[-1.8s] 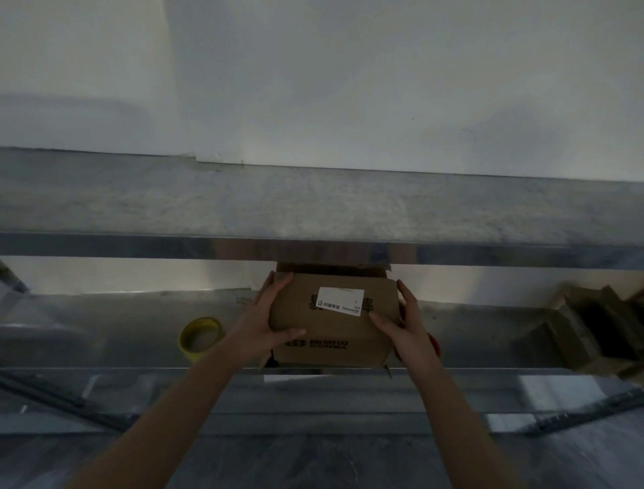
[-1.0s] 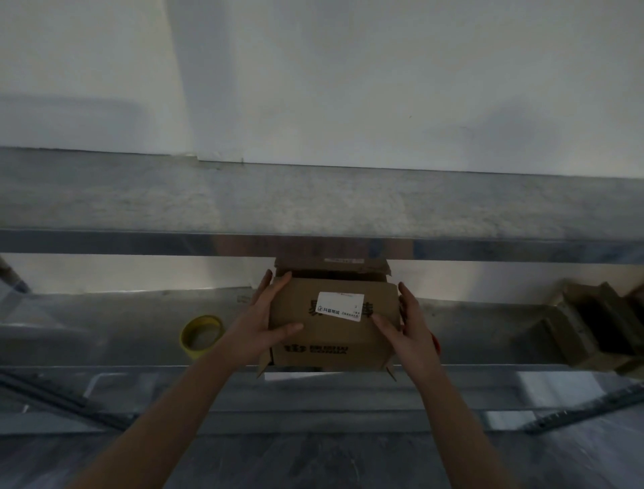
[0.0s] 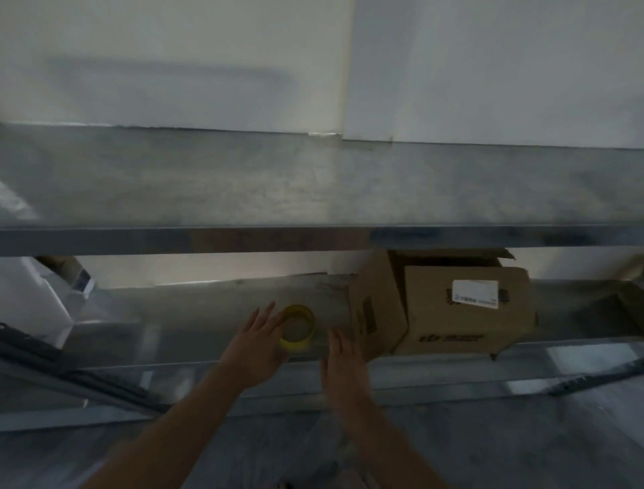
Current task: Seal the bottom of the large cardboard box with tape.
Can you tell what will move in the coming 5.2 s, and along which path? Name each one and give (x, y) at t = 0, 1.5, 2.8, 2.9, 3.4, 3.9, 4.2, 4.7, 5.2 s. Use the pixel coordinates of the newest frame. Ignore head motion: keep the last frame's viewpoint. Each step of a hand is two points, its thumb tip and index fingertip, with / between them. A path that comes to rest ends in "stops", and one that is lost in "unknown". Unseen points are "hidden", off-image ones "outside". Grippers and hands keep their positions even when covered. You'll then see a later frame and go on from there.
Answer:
large cardboard box with white labels: (443, 305) (443, 305) (459, 310) (455, 316) (446, 342) (452, 338) (445, 338) stops
yellow tape roll: (296, 328) (344, 341) (434, 277) (427, 283) (422, 309) (443, 300) (418, 326) (417, 321) (410, 324)
left hand: (286, 355)/(287, 321) (364, 356)/(360, 323) (477, 265)/(449, 258) (463, 267)/(443, 260) (440, 293)/(432, 289) (473, 296)/(449, 276) (438, 307)/(433, 299) (442, 305)/(430, 298) (422, 308)/(427, 298)
right hand: (323, 354)/(333, 321) (405, 365)/(414, 364) (521, 271)/(523, 276) (514, 278)/(515, 280) (494, 308)/(500, 309) (487, 301)/(495, 302) (492, 307)/(497, 308) (484, 332)/(490, 335) (470, 337)/(474, 339)

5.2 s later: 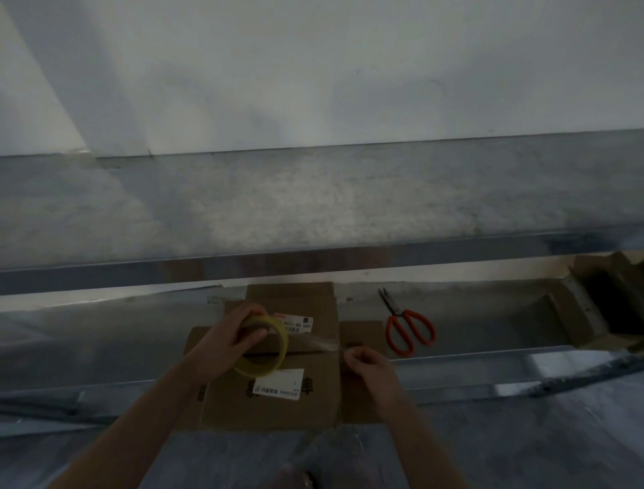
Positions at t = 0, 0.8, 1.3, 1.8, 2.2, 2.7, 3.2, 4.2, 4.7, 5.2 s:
large cardboard box with white labels: (282, 361) (289, 363) (270, 365) (246, 370) (250, 367) (249, 364) (245, 360) (243, 364) (268, 361) (270, 362)
yellow tape roll: (260, 347) (260, 349) (222, 352) (207, 349) (180, 357) (146, 383) (165, 378) (169, 382) (185, 374) (185, 377)
left hand: (267, 330)/(270, 319) (264, 338)/(263, 322) (244, 360)/(243, 329) (223, 351)/(224, 325) (194, 370)/(197, 345) (171, 380)/(162, 353) (182, 371)/(177, 356) (188, 373)/(182, 358) (192, 374)/(203, 335) (191, 375)/(198, 342)
right hand: (341, 356)/(341, 359) (309, 380)/(339, 332) (306, 374)/(332, 332) (305, 370)/(317, 330) (303, 369)/(313, 328) (302, 372)/(315, 329) (294, 409)/(316, 330) (285, 411)/(314, 332) (330, 366)/(333, 335) (403, 328)/(415, 326)

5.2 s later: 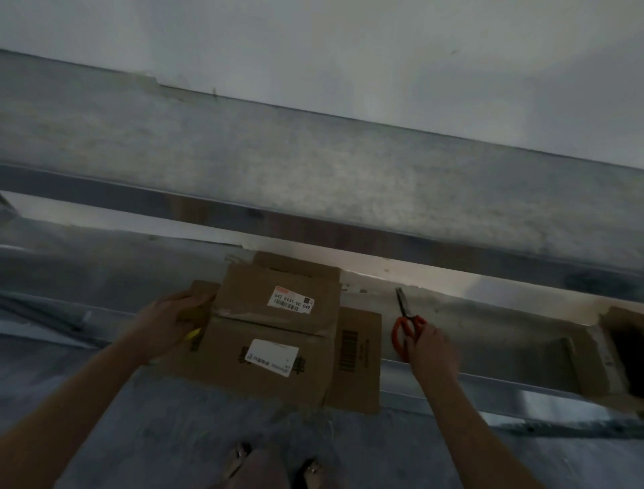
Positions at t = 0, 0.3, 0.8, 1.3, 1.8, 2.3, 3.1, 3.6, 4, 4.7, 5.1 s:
large cardboard box with white labels: (274, 331) (274, 332) (272, 330) (251, 330) (248, 330) (259, 330) stops
yellow tape roll: (191, 324) (192, 317) (192, 313) (172, 309) (177, 309) (178, 309) (169, 310) (169, 310) (169, 310) (172, 305) (170, 303)
red-handled scissors: (408, 326) (415, 337) (204, 367) (220, 337) (226, 338) (225, 360) (164, 376) (177, 369) (177, 368) (177, 381) (241, 388)
left hand: (197, 323)/(210, 294) (202, 312)/(215, 284) (209, 308)/(222, 278) (194, 317)/(217, 273) (189, 318)/(221, 278) (196, 315)/(232, 271) (192, 315)/(231, 272) (196, 317)/(229, 271) (195, 317)/(230, 272) (200, 309)/(229, 271) (197, 303)/(229, 268)
right hand: (410, 332)/(423, 334) (414, 344)/(416, 341) (193, 379)/(220, 357) (218, 349)/(232, 331) (227, 356)/(237, 333) (219, 373)/(237, 358) (138, 372)/(178, 374) (169, 368)/(178, 374) (172, 365)/(179, 374) (174, 381)/(187, 378) (224, 400)/(254, 381)

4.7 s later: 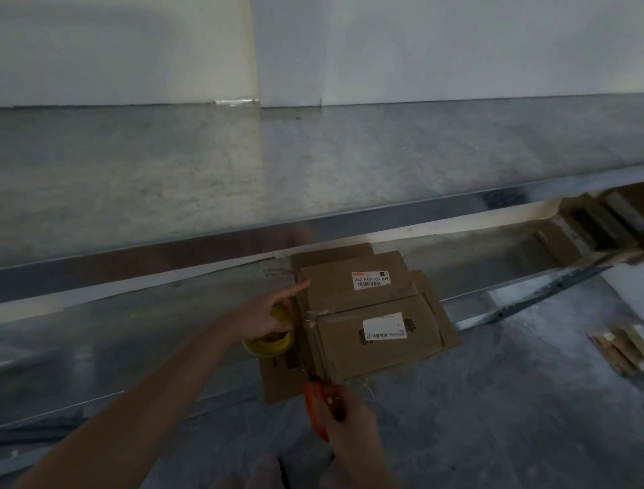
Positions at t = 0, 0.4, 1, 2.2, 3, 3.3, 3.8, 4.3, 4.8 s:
large cardboard box with white labels: (362, 315) (362, 318) (362, 314) (364, 318) (366, 315) (364, 316) (368, 315) (371, 318) (378, 345)
yellow tape roll: (269, 334) (267, 332) (284, 343) (253, 342) (287, 372) (291, 369) (278, 357) (253, 356) (232, 353)
red-handled scissors: (318, 395) (408, 363) (444, 270) (453, 282) stops
left hand: (293, 326)/(310, 278) (288, 322)/(311, 275) (297, 324)/(309, 276) (275, 334)/(285, 289) (301, 367)/(308, 307) (304, 361)/(307, 307) (292, 353)/(296, 311) (272, 349)/(274, 315) (251, 357)/(254, 321)
right hand: (316, 397)/(320, 389) (396, 380)/(408, 354) (442, 274)/(455, 264) (348, 343)/(354, 297) (344, 341)/(344, 301) (343, 340)/(343, 300) (347, 342)/(346, 301) (352, 348)/(352, 305) (282, 346)/(279, 310)

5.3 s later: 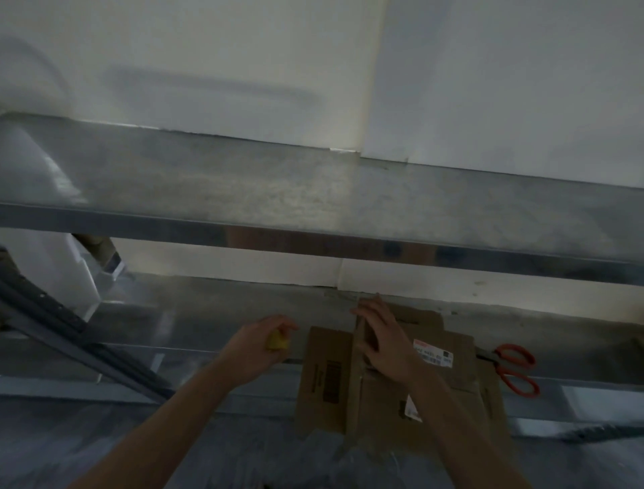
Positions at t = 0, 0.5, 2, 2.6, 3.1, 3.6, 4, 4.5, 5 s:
large cardboard box with white labels: (408, 381) (413, 379) (409, 348) (411, 354) (408, 370) (426, 359) (435, 350) (441, 356) (445, 365)
yellow tape roll: (275, 340) (303, 338) (331, 348) (332, 354) (324, 360) hidden hidden hidden hidden
left hand: (285, 353)/(295, 328) (313, 348)/(324, 325) (329, 346)/(366, 308) (332, 354)/(367, 316) (331, 365)/(360, 322) (358, 359)/(380, 312) (365, 345)/(388, 300) (359, 345)/(395, 309) (361, 361)/(396, 318)
right hand: (356, 343)/(352, 308) (379, 357)/(390, 322) (424, 371)/(443, 331) (427, 379)/(447, 335) (430, 389)/(456, 343) (453, 369)/(474, 334) (462, 346)/(479, 318) (469, 361)/(480, 326) (469, 381)/(492, 335)

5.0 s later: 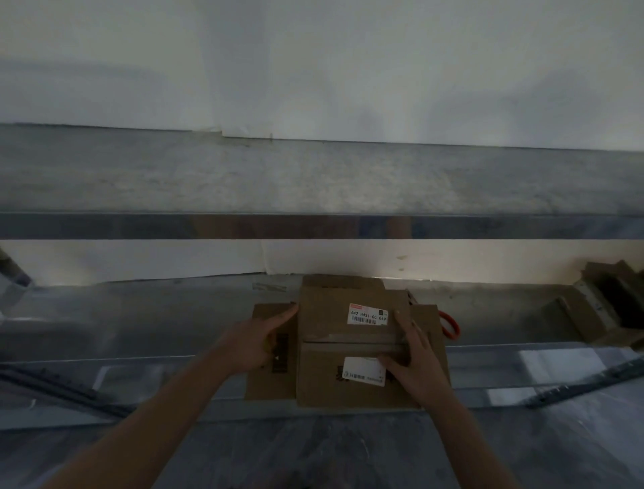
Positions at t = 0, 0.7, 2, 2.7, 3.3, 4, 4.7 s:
large cardboard box with white labels: (351, 343) (350, 310) (330, 299) (329, 297) (326, 299) (322, 301) (334, 297)
yellow tape roll: hidden (261, 333) (237, 318) (241, 308) (237, 312) (225, 318) (228, 313)
left hand: (271, 349)/(299, 301) (281, 329)/(291, 265) (264, 313)/(270, 249) (266, 302)/(270, 248) (261, 307)/(265, 249) (243, 303)/(261, 267) (254, 307)/(271, 247)
right hand: (376, 356)/(399, 308) (384, 319)/(409, 280) (371, 286)/(384, 255) (365, 278)/(375, 251) (360, 286)/(374, 253) (371, 299)/(376, 265) (378, 270)/(400, 246)

